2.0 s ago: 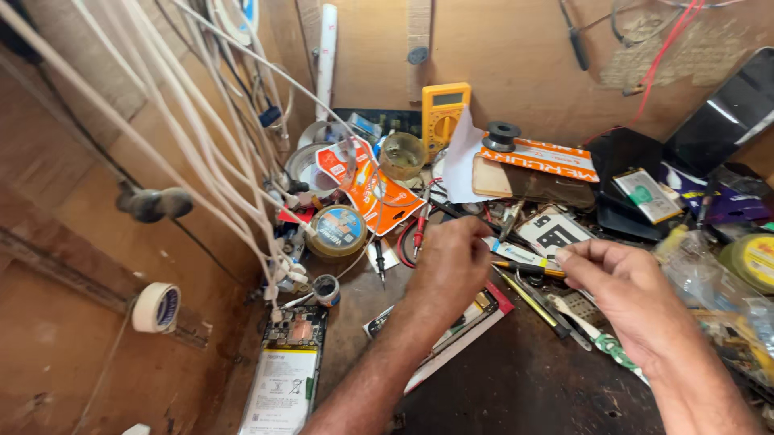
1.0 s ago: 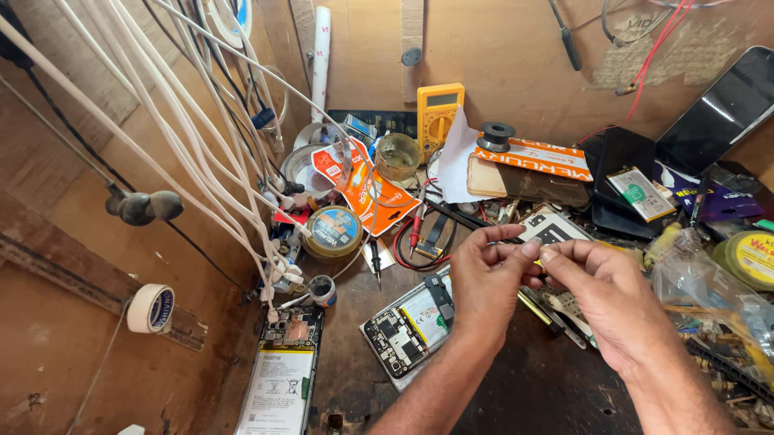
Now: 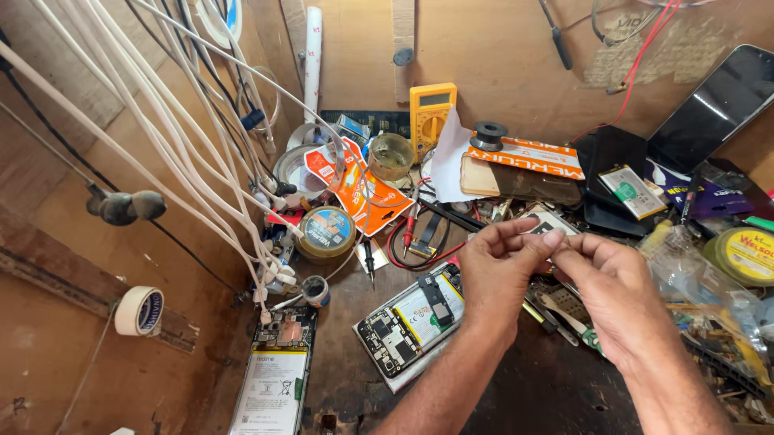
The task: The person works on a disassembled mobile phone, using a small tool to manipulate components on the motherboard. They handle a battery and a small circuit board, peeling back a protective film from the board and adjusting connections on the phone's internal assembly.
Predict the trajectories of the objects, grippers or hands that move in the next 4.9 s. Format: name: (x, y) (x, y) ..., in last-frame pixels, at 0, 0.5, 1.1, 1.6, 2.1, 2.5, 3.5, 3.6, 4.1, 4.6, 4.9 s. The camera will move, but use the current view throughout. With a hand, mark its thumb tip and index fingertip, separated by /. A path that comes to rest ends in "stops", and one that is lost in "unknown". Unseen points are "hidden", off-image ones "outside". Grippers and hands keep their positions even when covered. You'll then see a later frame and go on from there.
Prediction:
tiny adhesive mesh piece: (558, 245) (535, 245) (535, 243) (528, 243) (519, 242) (526, 246) (524, 262) (524, 262) (532, 243) (513, 247) (520, 248)
left hand: (555, 236)/(536, 223) (520, 230)/(519, 232) (529, 237)/(502, 217) (505, 234)/(480, 223) (512, 234)/(480, 216) (517, 240)/(494, 215) (515, 261)/(495, 244) (514, 263)/(496, 246) (491, 241)/(469, 235) (495, 250)/(480, 240) (503, 251)/(482, 241)
right hand: (556, 251)/(545, 250) (542, 251)/(533, 257) (540, 248)/(530, 256) (567, 239)/(558, 247) (529, 250)/(530, 241) (531, 256)/(538, 246) (527, 272)/(536, 259) (526, 273)/(534, 262) (541, 251)/(545, 251) (516, 251)/(516, 254) (524, 249)/(517, 257)

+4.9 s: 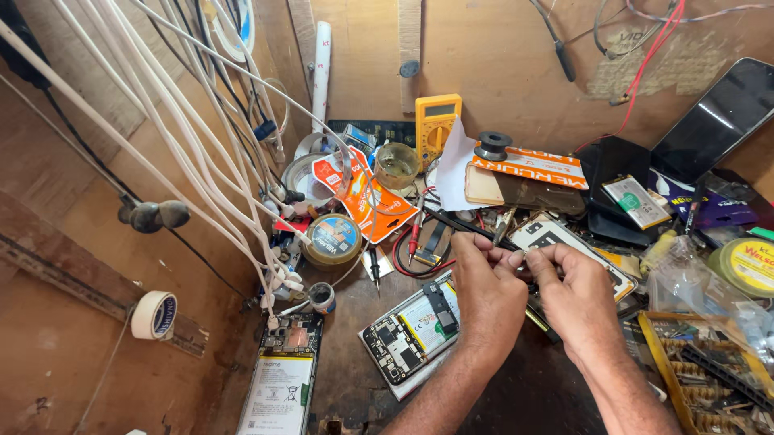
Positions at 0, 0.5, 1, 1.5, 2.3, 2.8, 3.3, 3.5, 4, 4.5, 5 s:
tiny adhesive mesh piece: (526, 254) (524, 253) (522, 253) (538, 251) (527, 258) (535, 255) (546, 247) (528, 254) (517, 263) (514, 269) (507, 267)
left hand: (510, 256)/(489, 246) (508, 246)/(477, 243) (507, 248)/(477, 246) (488, 255)/(484, 252) (514, 266)/(505, 239) (526, 257)/(517, 243) (506, 252)/(480, 239) (504, 254)/(474, 245) (500, 257)/(484, 240) (499, 264)/(485, 257) (495, 253)/(473, 248)
right hand: (530, 255)/(524, 262) (580, 232)/(571, 265) (526, 258)/(526, 258) (541, 255)/(538, 262) (534, 262)/(533, 269) (534, 260)/(526, 268) (546, 254)/(539, 261) (535, 259)/(533, 266) (522, 274)/(530, 265) (521, 282)/(530, 271) (519, 279)/(528, 263)

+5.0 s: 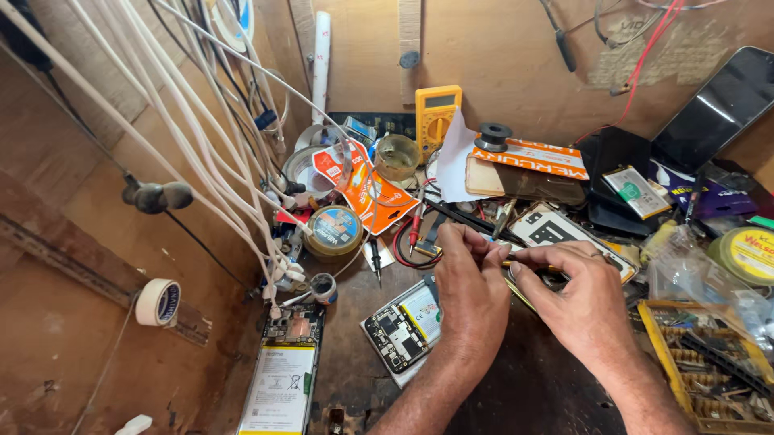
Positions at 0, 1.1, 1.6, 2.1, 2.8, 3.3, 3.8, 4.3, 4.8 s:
tiny adhesive mesh piece: (507, 260) (522, 267) (522, 259) (516, 277) (509, 281) (525, 261) (521, 264) (529, 257) (502, 269)
left hand: (495, 246)/(473, 241) (484, 248)/(470, 243) (493, 247)/(458, 238) (505, 269)/(479, 252) (503, 275)/(485, 263) (485, 259)/(483, 238) (502, 273)/(494, 232) (494, 268)/(477, 236) (497, 271)/(477, 235)
right hand: (518, 272)/(528, 257) (529, 274)/(534, 262) (533, 267)/(531, 252) (522, 285)/(524, 269) (514, 287)/(519, 275) (532, 268)/(525, 269) (535, 264)/(521, 271) (533, 257)/(525, 261) (512, 278)/(520, 264)

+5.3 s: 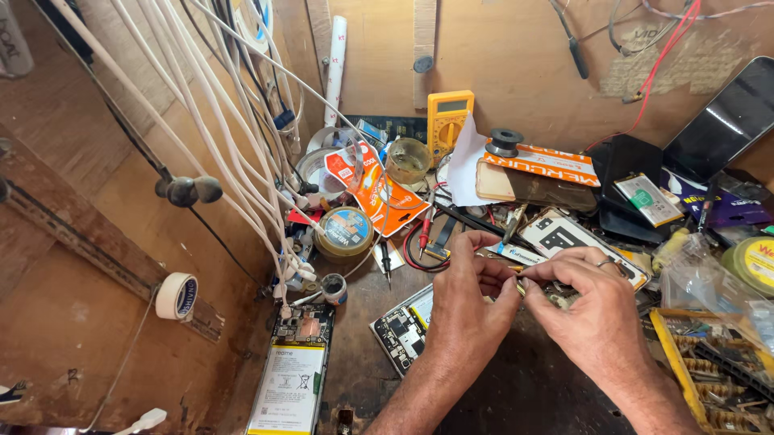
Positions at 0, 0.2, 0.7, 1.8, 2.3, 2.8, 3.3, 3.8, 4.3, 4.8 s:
black phone speaker module: hidden hidden hidden hidden hidden (452, 300) (452, 300) (453, 288) (458, 266) (458, 280)
tiny adhesive mesh piece: (519, 277) (519, 280) (516, 276) (500, 284) (496, 286) (499, 281) (498, 284) (498, 287) (503, 275) (493, 271)
left hand: (514, 280)/(491, 240) (513, 283)/(488, 243) (478, 283)/(455, 250) (482, 283)/(462, 255) (483, 284)/(463, 256) (443, 276)/(443, 260) (466, 306)/(430, 272) (467, 301)/(441, 260) (457, 273)/(456, 264) (454, 293)/(459, 278)
right hand: (529, 289)/(535, 272) (532, 293)/(535, 275) (529, 287)/(531, 276) (514, 285)/(509, 284) (507, 290)/(504, 283) (507, 287)/(505, 286) (505, 293)/(504, 291) (505, 295)/(504, 294) (517, 285)/(504, 283) (505, 280)/(495, 281)

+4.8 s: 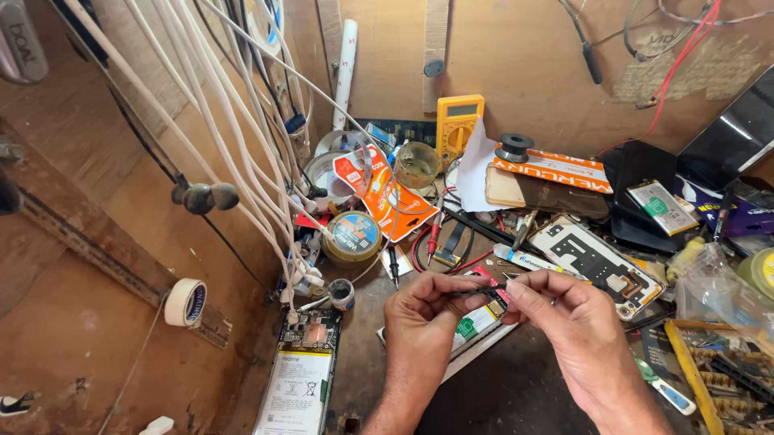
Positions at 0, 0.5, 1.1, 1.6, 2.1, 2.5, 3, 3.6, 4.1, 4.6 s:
black phone speaker module: (472, 291) (476, 294) (479, 295) (482, 303) (483, 304) (483, 303) (486, 303) (483, 302) (481, 294) (481, 294)
tiny adhesive mesh piece: (507, 282) (504, 284) (510, 293) (510, 304) (505, 312) (504, 313) (504, 312) (504, 311) hidden hidden
left hand: (466, 303)/(472, 288) (472, 305)/(476, 291) (477, 296)/(476, 285) (477, 296)/(482, 274) (476, 296)/(485, 271) (479, 296)/(488, 271) (480, 297)/(488, 272) (479, 295)/(484, 273) (473, 291)/(477, 270) (474, 292)/(476, 270)
right hand: (520, 292)/(508, 291) (514, 294)/(504, 295) (523, 304)/(520, 294) (523, 312)/(520, 298) (518, 318)/(520, 307) (518, 319)/(520, 306) (517, 320)/(519, 306) (522, 323)/(518, 304) (524, 324)/(525, 300) (510, 338)/(522, 297)

